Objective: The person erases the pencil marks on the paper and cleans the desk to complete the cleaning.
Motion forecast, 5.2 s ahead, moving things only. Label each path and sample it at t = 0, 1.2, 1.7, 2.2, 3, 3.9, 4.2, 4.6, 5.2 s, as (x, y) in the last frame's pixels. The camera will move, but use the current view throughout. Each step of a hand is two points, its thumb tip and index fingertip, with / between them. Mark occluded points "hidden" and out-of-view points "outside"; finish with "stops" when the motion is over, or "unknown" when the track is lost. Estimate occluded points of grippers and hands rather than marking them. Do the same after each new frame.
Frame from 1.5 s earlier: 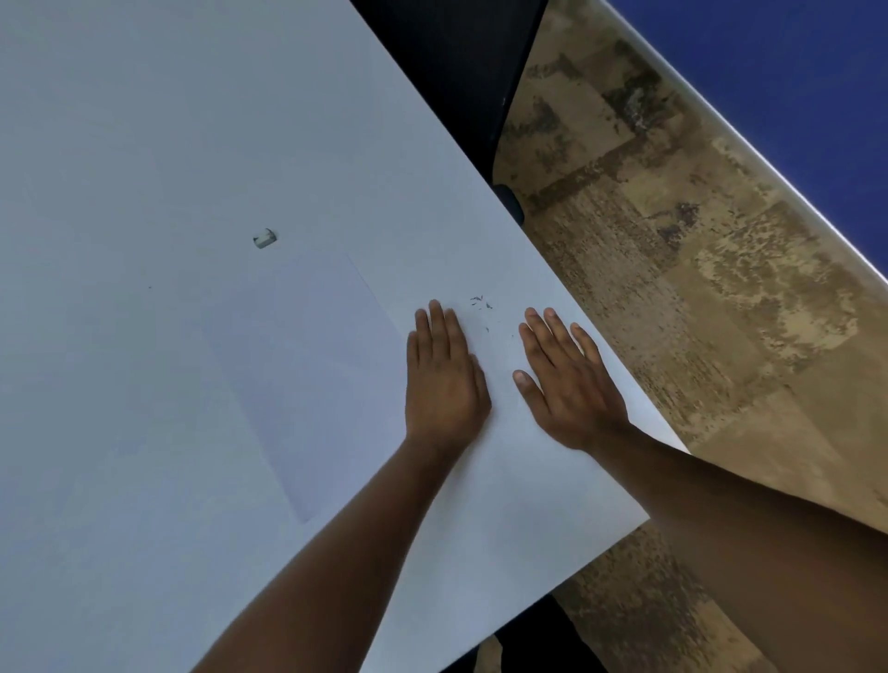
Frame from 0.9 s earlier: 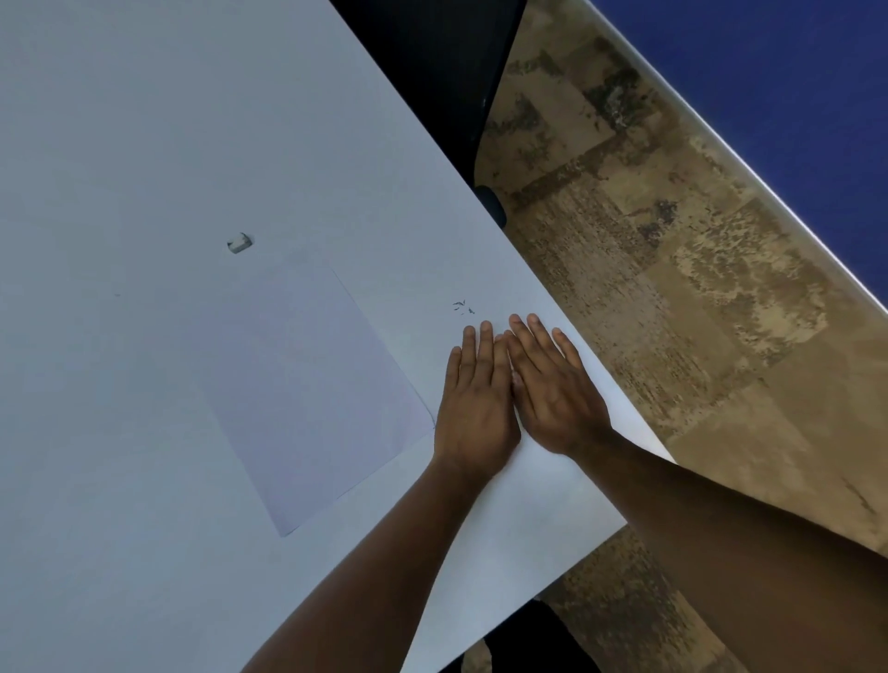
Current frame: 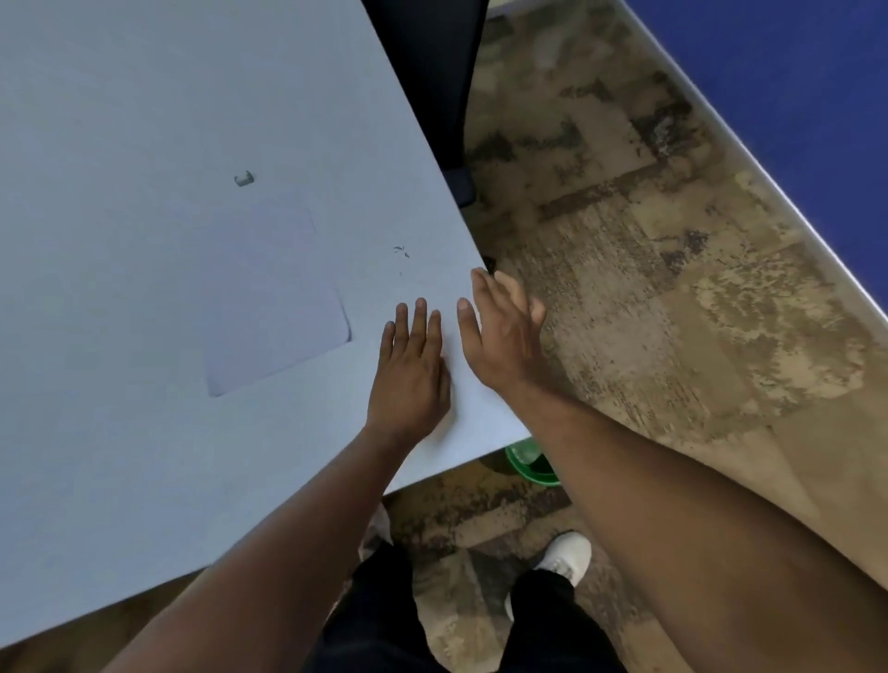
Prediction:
green plastic bucket: (536, 455) (536, 455) (542, 440) (558, 442) (667, 399) (644, 267) (615, 252) (599, 247) (547, 263)
left hand: (441, 357)/(431, 310) (548, 418)/(538, 392) unknown
right hand: (465, 301)/(477, 276) (593, 417)/(617, 395) (574, 437)/(593, 418) (613, 455)/(614, 438) (784, 429)/(780, 403) (741, 283)/(736, 257) (707, 262)/(702, 241) (663, 271)/(667, 256) (601, 281)/(597, 266)

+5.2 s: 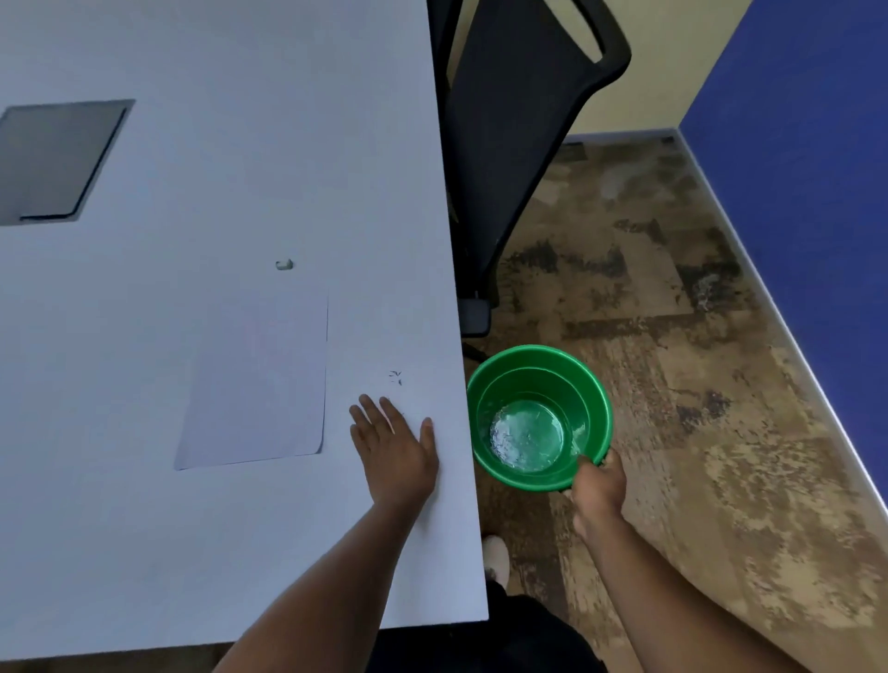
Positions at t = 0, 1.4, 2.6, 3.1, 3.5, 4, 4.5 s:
green plastic bucket: (538, 418) (516, 413) (519, 411) (521, 411) (518, 403) (511, 406) (504, 404)
left hand: (424, 421)/(378, 400) (417, 389)/(374, 370) (485, 420)/(453, 382) (439, 382)/(395, 359) (508, 419)/(487, 373) (419, 368)/(380, 341) (443, 385)/(411, 350)
right hand: (581, 463)/(581, 446) (557, 449)/(561, 431) (557, 447)/(561, 429) (559, 445)/(564, 428) (553, 436)/(559, 419) (547, 434)/(549, 418) (541, 436)/(541, 417)

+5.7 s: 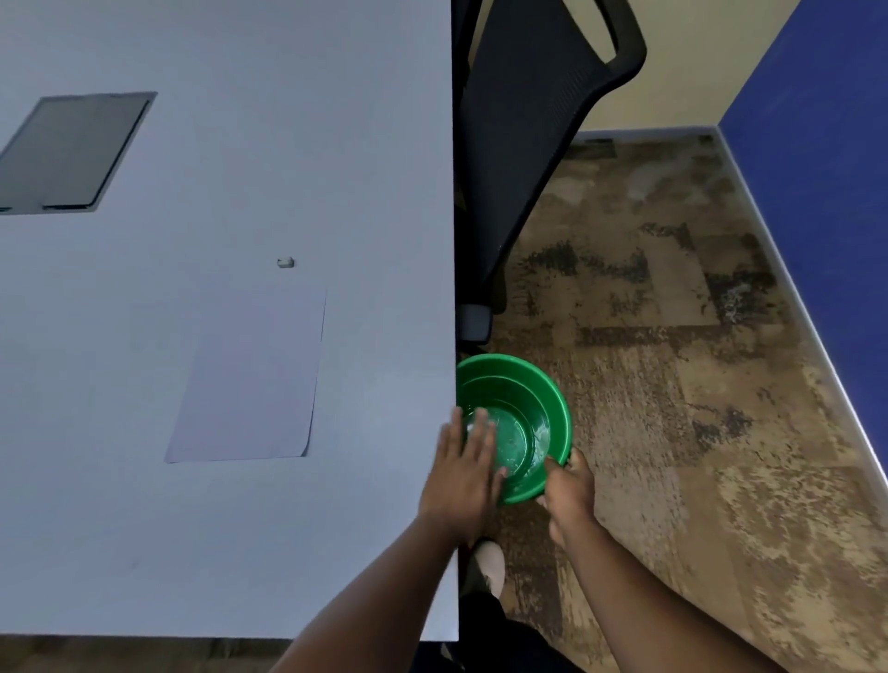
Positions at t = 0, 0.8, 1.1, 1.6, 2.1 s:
green plastic bucket: (508, 426) (572, 484) (597, 559) (602, 662) (533, 607)
left hand: (505, 464)/(489, 416) (516, 499)/(482, 442) (496, 565)/(494, 536) (507, 670)/(501, 638) (476, 631)/(474, 624)
right hand: (545, 463)/(553, 444) (623, 538)/(626, 518) (659, 626)/(667, 603) outside (587, 639)/(588, 619)

